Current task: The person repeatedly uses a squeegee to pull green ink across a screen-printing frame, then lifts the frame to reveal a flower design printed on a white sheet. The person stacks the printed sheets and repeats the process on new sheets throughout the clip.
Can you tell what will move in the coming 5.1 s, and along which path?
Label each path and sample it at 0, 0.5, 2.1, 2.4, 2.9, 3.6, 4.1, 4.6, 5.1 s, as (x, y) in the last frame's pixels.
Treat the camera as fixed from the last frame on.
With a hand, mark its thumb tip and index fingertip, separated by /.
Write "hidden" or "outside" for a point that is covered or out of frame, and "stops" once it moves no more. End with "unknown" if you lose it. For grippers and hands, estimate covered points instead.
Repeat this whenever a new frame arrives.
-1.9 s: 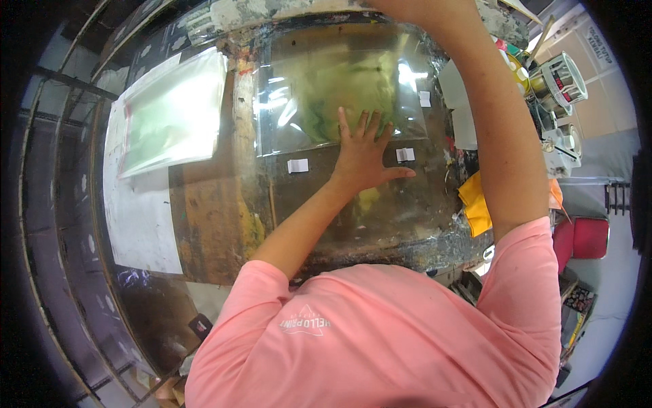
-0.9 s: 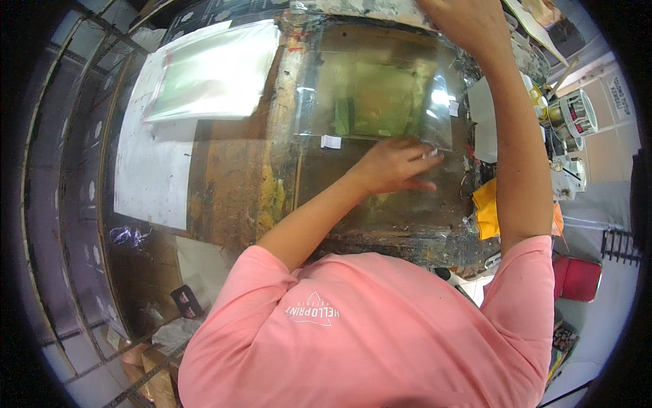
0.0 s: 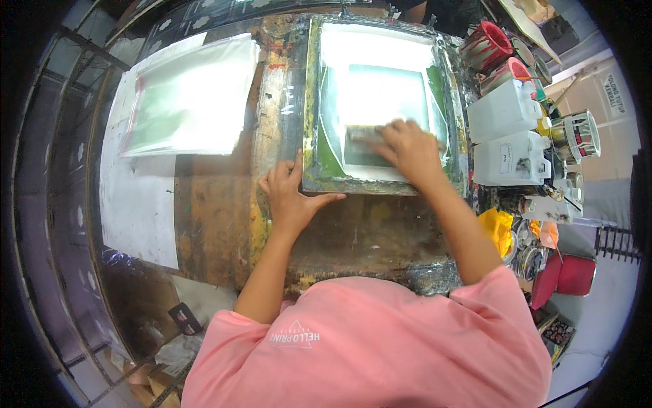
screen-printing frame: (385, 105) (387, 104) (394, 26) (374, 17) (374, 15) (373, 21) (390, 21) (391, 24) (385, 25)
wooden squeegee: (385, 137) (380, 56) outside outside outside outside outside hidden hidden
clear plastic sheet: (371, 118) (371, 118) (371, 118) (383, 117) (266, 87) outside outside hidden hidden
clear plastic sheet: hidden hidden hidden hidden hidden (182, 103) (313, 107) (371, 109) (369, 113)
left hand: (342, 200)/(302, 153) (342, 199)/(300, 149) (352, 182)/(304, 147) (350, 130)/(328, 104) (199, 93)/(185, 77) (210, 111)/(204, 106) (384, 157)/(360, 125) (421, 201)/(404, 139) (385, 159)/(347, 101)
right hand: (376, 147)/(384, 133) (369, 61)/(379, 53) (433, 3)/(455, 16) outside outside outside outside/(442, 0) outside outside/(451, 5)

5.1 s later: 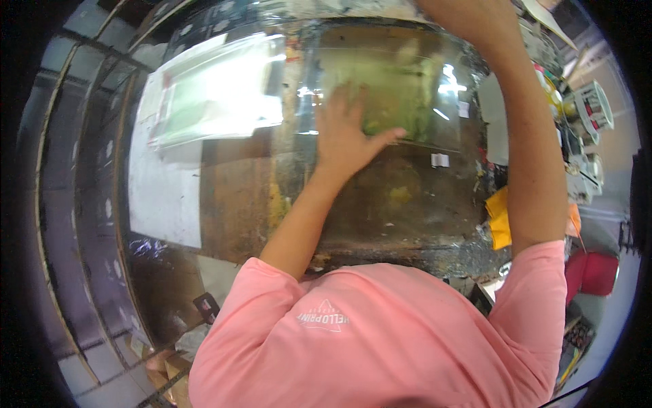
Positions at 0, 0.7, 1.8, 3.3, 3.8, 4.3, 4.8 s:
screen-printing frame: (367, 7) (371, 11) (379, 13) (393, 90) (394, 89) (396, 89) (386, 54)
wooden squeegee: hidden hidden hidden (398, 124) (386, 38) (396, 141) (393, 37)
clear plastic sheet: (377, 94) (382, 98) (380, 107) hidden hidden hidden (390, 106)
left hand: (395, 137)/(355, 84) (412, 174)/(398, 119) (437, 185)/(423, 132) (356, 181)/(321, 136) (358, 180)/(315, 132) (355, 173)/(314, 130) (351, 125)/(297, 86)
right hand: outside outside outside (390, 133)/(395, 117) (378, 46)/(385, 38) (391, 145)/(403, 130) (393, 41)/(413, 27)

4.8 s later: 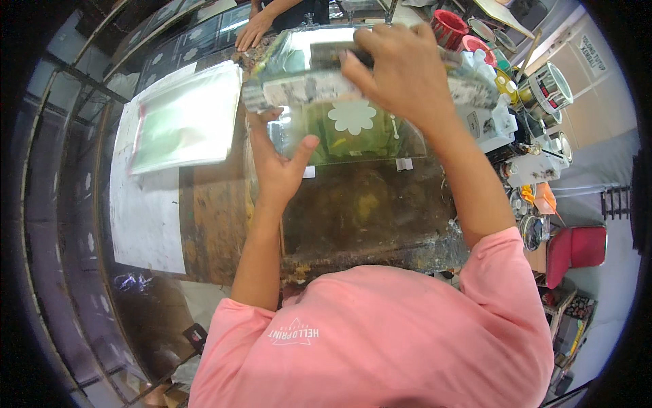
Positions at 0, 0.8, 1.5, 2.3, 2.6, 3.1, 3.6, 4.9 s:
screen-printing frame: (341, 71) (320, 29) (318, 33) (323, 31) (327, 32) (324, 33) (322, 36) (354, 106)
wooden squeegee: (346, 55) outside (344, 6) (344, 3) hidden hidden hidden (360, 128)
clear plastic sheet: (348, 117) (340, 97) (208, 85) (208, 85) (208, 85) hidden hidden hidden
clear plastic sheet: hidden hidden (182, 131) (210, 121) (312, 110) (341, 110) (348, 120) hidden
left hand: (316, 140)/(264, 108) (288, 116)/(266, 97) (193, 138)/(173, 126) (268, 120)/(260, 125) (386, 164)/(361, 124) (414, 186)/(391, 129) (419, 190)/(396, 135) (329, 193)/(288, 155)
right hand: (346, 58)/(364, 44) outside/(374, 3) (354, 4)/outside (344, 7)/outside (343, 3)/outside outside outside/(373, 3) (354, 139)/(357, 125)

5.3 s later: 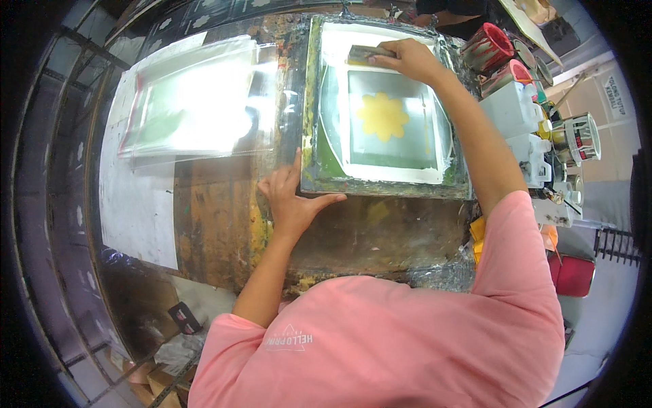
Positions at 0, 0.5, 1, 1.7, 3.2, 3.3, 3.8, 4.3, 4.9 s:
screen-printing frame: (385, 107) (387, 107) (393, 84) (389, 26) (385, 30) (389, 30) stops
wooden squeegee: (381, 55) (388, 150) (414, 83) outside (417, 3) (418, 2) outside (418, 2) (435, 4)
clear plastic sheet: hidden hidden (383, 151) (383, 128) (100, 125) (100, 125) (100, 125) hidden hidden
clear plastic sheet: (206, 102) (206, 102) (206, 102) (206, 102) (189, 103) (182, 102) (164, 89) (185, 101) (311, 107)
left hand: (343, 201)/(299, 150) (341, 194)/(299, 148) (351, 154)/(281, 102) (356, 140)/(325, 112) (224, 135)/(223, 125) (204, 125)/(204, 118) (164, 125)/(162, 116) (190, 116)/(192, 117) (367, 156)/(360, 137)
right hand: (372, 61)/(381, 53) (378, 156)/(391, 141) (410, 90)/(431, 76) (423, 1)/outside (426, 10)/outside (425, 10)/(444, 1) (428, 4)/outside (425, 7)/outside (430, 1)/(456, 21)

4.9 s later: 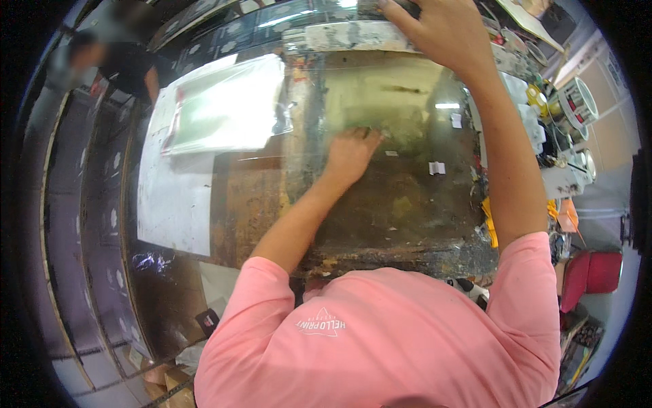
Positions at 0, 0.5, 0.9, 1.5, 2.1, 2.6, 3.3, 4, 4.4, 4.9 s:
screen-printing frame: (372, 33) (372, 35) (365, 39) (364, 42) (393, 107) (391, 108) (395, 109) (385, 39) (377, 32) (378, 22)
wooden squeegee: (397, 7) hidden hidden hidden (398, 148) (391, 100) (398, 130) (388, 13) (382, 1) outside
clear plastic sheet: (331, 112) (384, 116) (383, 119) (383, 122) hidden hidden hidden (394, 106) stops
left hand: (381, 148)/(374, 133) (446, 199)/(431, 145) (448, 206)/(435, 151) (448, 206)/(440, 151) (365, 178)/(327, 145) (360, 191)/(325, 152) (357, 188)/(320, 151) (360, 173)/(321, 142) (360, 173)/(312, 154) (354, 108)/(333, 89)
right hand: (391, 6)/(419, 16) outside/(415, 6) outside/(416, 6) outside/(418, 8) (396, 157)/(402, 148) (383, 109)/(387, 98) (388, 139)/(400, 130) (393, 15)/(420, 18) outside/(418, 11) outside

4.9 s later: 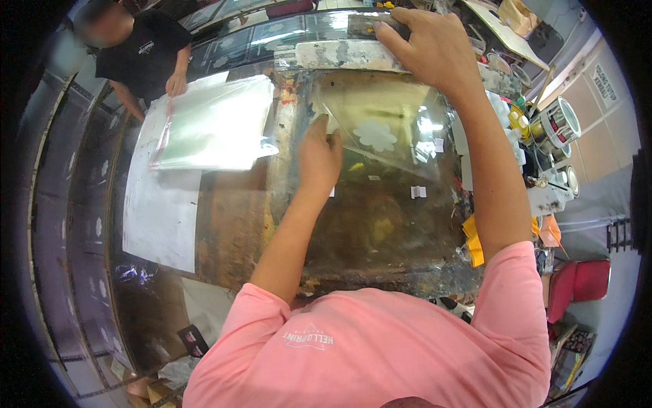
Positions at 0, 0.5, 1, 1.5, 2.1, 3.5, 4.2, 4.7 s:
screen-printing frame: (367, 51) (359, 56) (363, 58) (362, 64) (362, 62) (355, 65) (361, 72) (356, 74)
wooden squeegee: (377, 27) (377, 31) (377, 34) (378, 40) (375, 36) hidden (399, 52) hidden
clear plastic sheet: (375, 136) (208, 127) (120, 139) (120, 139) (120, 139) hidden hidden hidden
clear plastic sheet: hidden hidden (217, 126) (212, 124) (288, 135) (368, 146) stops
left hand: (339, 133)/(320, 113) (176, 151)/(163, 141) (271, 154)/(260, 132) (251, 142)/(240, 150) (352, 154)/(349, 145) (437, 221)/(422, 175) (324, 192)/(314, 177) (332, 216)/(315, 183)
right hand: (378, 29)/(398, 24) (383, 36)/(401, 23) (382, 40)/(400, 30) (381, 44)/(399, 36) (382, 37)/(406, 45) (383, 30)/(410, 40) (388, 51)/(411, 52) (388, 50)/(414, 53)

